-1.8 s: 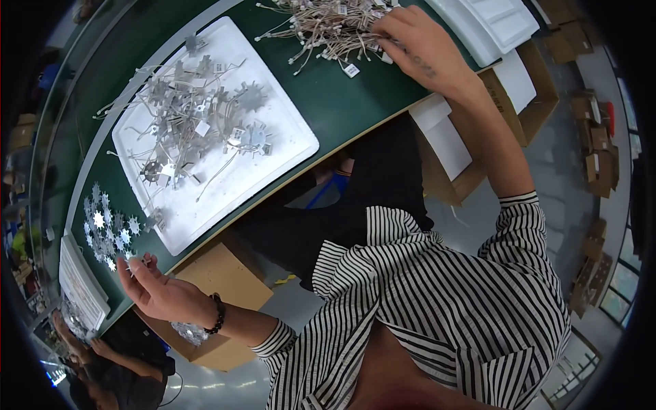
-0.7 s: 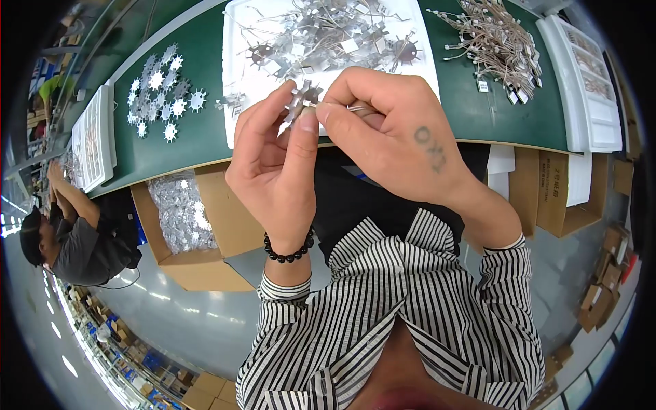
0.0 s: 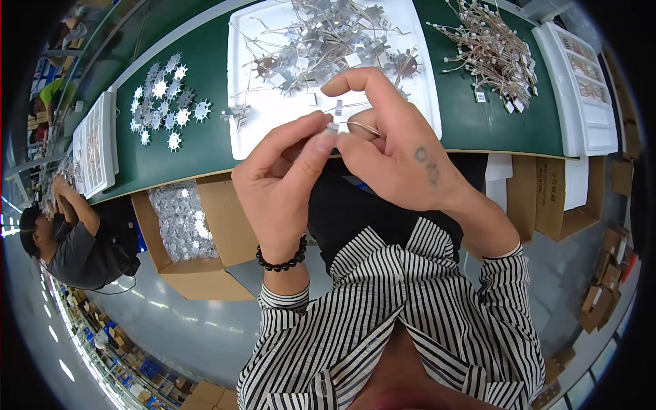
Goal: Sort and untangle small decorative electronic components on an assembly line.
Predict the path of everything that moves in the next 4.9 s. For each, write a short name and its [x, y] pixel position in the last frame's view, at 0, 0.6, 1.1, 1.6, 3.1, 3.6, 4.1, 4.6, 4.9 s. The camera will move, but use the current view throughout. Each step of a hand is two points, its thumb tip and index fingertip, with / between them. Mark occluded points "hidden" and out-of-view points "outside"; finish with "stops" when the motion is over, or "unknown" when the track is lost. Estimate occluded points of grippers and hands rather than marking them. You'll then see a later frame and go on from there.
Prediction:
silver star-shaped metal plate: [337, 117] [341, 145] [355, 109] hidden hidden hidden hidden hidden hidden
thin wire lead with white connectors: [364, 126] [359, 148] [311, 106] hidden hidden hidden hidden hidden hidden
silver star-shaped metal plate: hidden hidden hidden hidden [250, 117] [266, 109] [264, 111] [424, 79] [462, 90]
thin wire lead with white connectors: hidden hidden hidden hidden hidden [445, 71] [456, 31] [425, 31] [462, 33]
left hand: [320, 143]/[310, 117] [323, 149]/[324, 129] [279, 117]/[270, 98] [192, 100]/[178, 93] [222, 128]/[234, 102] [235, 122]/[242, 101] [238, 125]/[247, 106] [406, 80]/[406, 72] [446, 88]/[449, 79]
right hand: [348, 149]/[332, 107] [342, 176]/[306, 117] [356, 121]/[336, 91] [358, 104]/[344, 65] [528, 64]/[518, 61] [464, 76]/[451, 80] [458, 24]/[439, 26] [440, 21]/[412, 23] [472, 29]/[446, 19]

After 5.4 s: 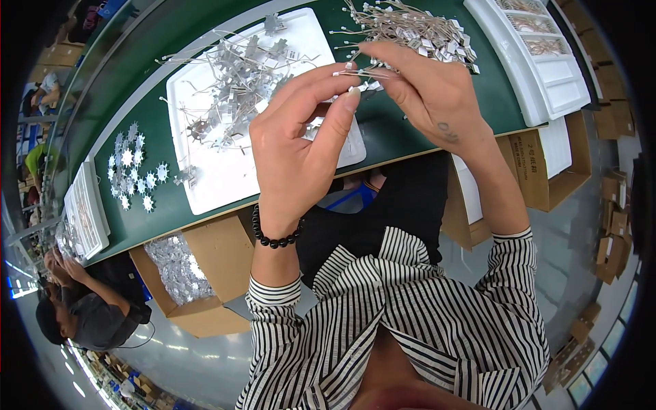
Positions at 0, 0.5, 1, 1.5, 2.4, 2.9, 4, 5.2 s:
silver star-shaped metal plate: [369, 87] [373, 100] [369, 102] [376, 106] [231, 131] [217, 151] [260, 148] hidden
thin wire lead with white connectors: [371, 72] [362, 68] [356, 59] [363, 56] [242, 132] hidden [276, 147] hidden
left hand: [352, 101]/[352, 87] [362, 112]/[364, 96] [354, 114]/[355, 97] [359, 112]/[363, 99] [200, 146]/[211, 124] [213, 156]/[216, 140] [244, 156]/[236, 140] [162, 179]/[149, 172]
right hand: [384, 76]/[370, 54] [379, 74]/[367, 61] [376, 65]/[363, 54] [372, 62]/[366, 51] [260, 138]/[244, 131] [256, 136]/[225, 137] [281, 175]/[248, 134] [352, 36]/[354, 33]

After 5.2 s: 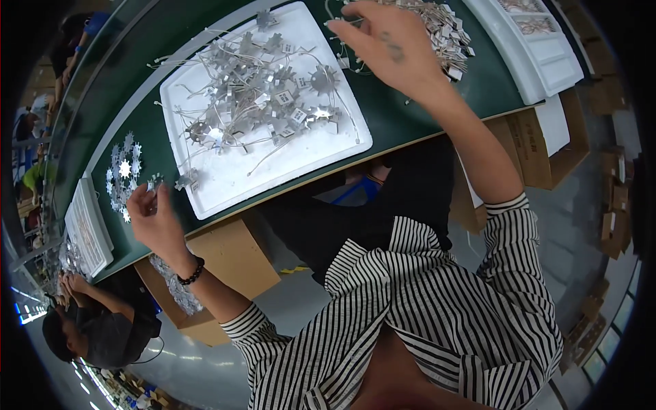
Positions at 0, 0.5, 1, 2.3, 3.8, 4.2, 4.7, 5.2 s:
silver star-shaped metal plate: [155, 183] [155, 184] [214, 130] [240, 173] hidden hidden hidden hidden
thin wire lead with white connectors: hidden hidden [251, 127] [252, 163] hidden hidden hidden hidden
silver star-shaped metal plate: hidden hidden hidden hidden hidden hidden [162, 191] [188, 157]
thin wire lead with white connectors: hidden hidden hidden hidden hidden [417, 95] [425, 82] [246, 140]
left hand: [161, 188]/[147, 183] [151, 193]/[140, 183] [213, 151]/[191, 136] [225, 185]/[223, 168] [169, 187]/[147, 176] [171, 191]/[162, 174] [166, 187]/[157, 176] [192, 172]/[166, 155]
right hand: [343, 26]/[345, 23] [330, 2]/[335, 15] [263, 125]/[263, 127] [247, 180]/[241, 168] [302, 153]/[281, 124] [429, 91]/[422, 78] [442, 61]/[432, 43] [278, 132]/[267, 122]

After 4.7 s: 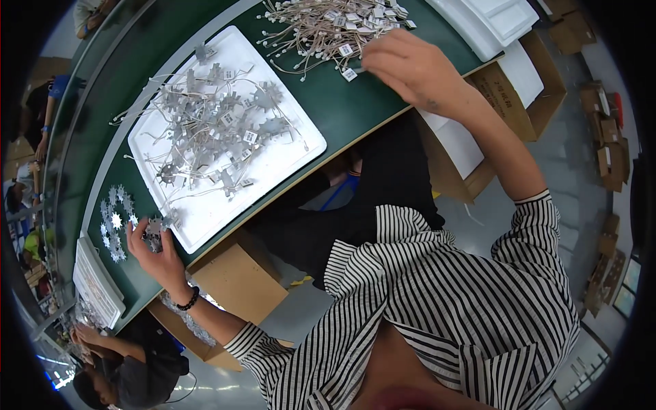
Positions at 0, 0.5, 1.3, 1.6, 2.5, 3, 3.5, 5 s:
silver star-shaped metal plate: [154, 234] [162, 200] [188, 205] [190, 205] [205, 209] hidden hidden hidden
thin wire lead with white connectors: [365, 70] [201, 175] [194, 191] [198, 209] [227, 195] hidden hidden hidden
left hand: [157, 228]/[146, 220] [168, 212]/[144, 202] [201, 207]/[168, 210] [198, 217]/[175, 210] [195, 218]/[178, 207] [149, 205]/[143, 199] [146, 237]/[137, 234] [162, 237]/[148, 240]
right hand: [377, 43]/[361, 28] [224, 161]/[213, 154] [205, 198]/[200, 192] [207, 206]/[196, 207] [217, 221]/[208, 217] [218, 173]/[205, 166] [378, 9]/[370, 0] outside

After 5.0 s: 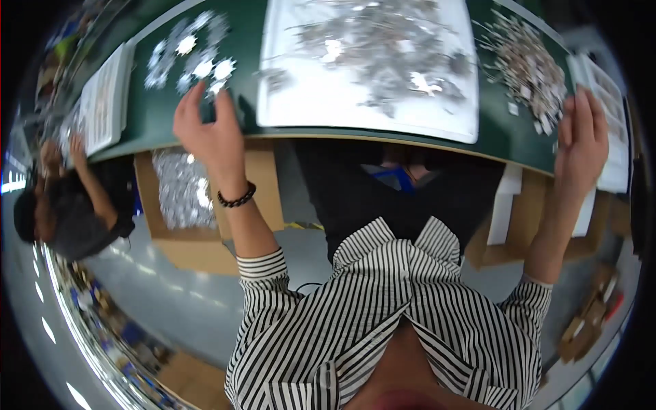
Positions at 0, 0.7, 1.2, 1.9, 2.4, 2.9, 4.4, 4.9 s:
silver star-shaped metal plate: [214, 91] [230, 83] [237, 99] [262, 98] [329, 97] hidden hidden hidden
thin wire lead with white connectors: hidden [269, 106] [257, 102] [275, 90] [289, 82] hidden hidden hidden
pile of tagged wire leads: [527, 68] [527, 68] [527, 68] [527, 68] [527, 68] [527, 68] [554, 104] [526, 75]
left hand: [223, 94]/[203, 87] [229, 102]/[210, 83] [241, 116]/[224, 92] [258, 108]/[244, 88] [242, 74]/[233, 67] [227, 77]/[208, 67] [191, 78]/[182, 80] [190, 81]/[182, 82]
right hand: [579, 96]/[575, 81] [285, 126]/[286, 135] [265, 110]/[266, 126] [283, 118]/[281, 119] [317, 112]/[306, 82] [397, 83]/[390, 42] [560, 85]/[557, 79] [566, 88]/[561, 83]

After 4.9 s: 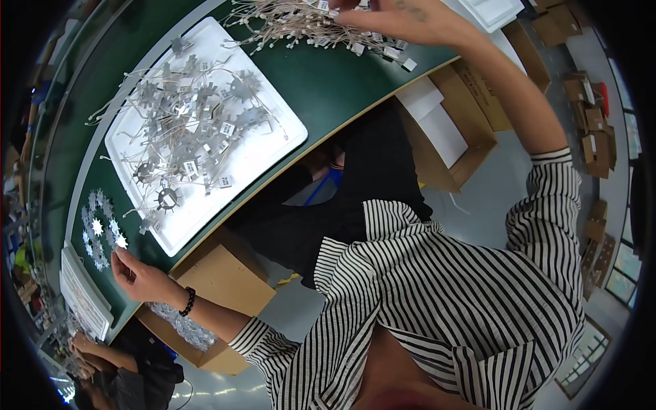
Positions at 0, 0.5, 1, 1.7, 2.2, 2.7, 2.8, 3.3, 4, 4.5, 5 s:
silver star-shaped metal plate: hidden hidden hidden [113, 280] [146, 233] [144, 237] [144, 235] [130, 228] [136, 217] hidden hidden
thin wire lead with white connectors: hidden hidden hidden [312, 18] [173, 240] [167, 223] [164, 213] [164, 233] hidden hidden hidden
pile of tagged wire leads: [313, 23] [285, 20] stops
right hand: outside [389, 35]/[386, 30] [375, 9]/[373, 8] [333, 25]/[329, 31] [201, 228]/[184, 223] [183, 209]/[178, 202] [184, 203]/[183, 199] [181, 216]/[188, 220] [201, 190]/[160, 157] [179, 134]/[186, 126] [159, 181]/[149, 175]

